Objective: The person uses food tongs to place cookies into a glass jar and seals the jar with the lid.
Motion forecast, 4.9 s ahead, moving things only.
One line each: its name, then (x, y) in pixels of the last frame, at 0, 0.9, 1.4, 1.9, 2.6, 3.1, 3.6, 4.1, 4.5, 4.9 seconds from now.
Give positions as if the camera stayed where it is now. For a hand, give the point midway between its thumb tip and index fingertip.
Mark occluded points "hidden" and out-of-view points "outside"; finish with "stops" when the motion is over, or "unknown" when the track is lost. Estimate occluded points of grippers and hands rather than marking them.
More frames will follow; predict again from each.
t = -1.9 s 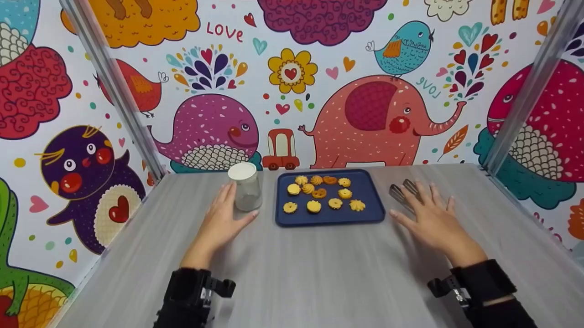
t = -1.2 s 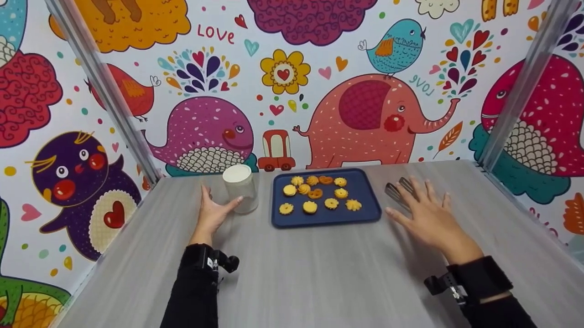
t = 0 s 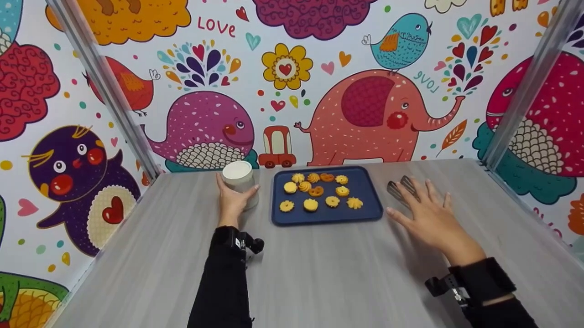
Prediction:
clear glass jar: (241, 190) (237, 185) (268, 198) (306, 230) (320, 246) stops
round white jar lid: (237, 170) (232, 165) (265, 175) (305, 208) (319, 224) stops
left hand: (236, 183) (237, 180) (268, 190) (307, 221) (322, 238) (325, 241) stops

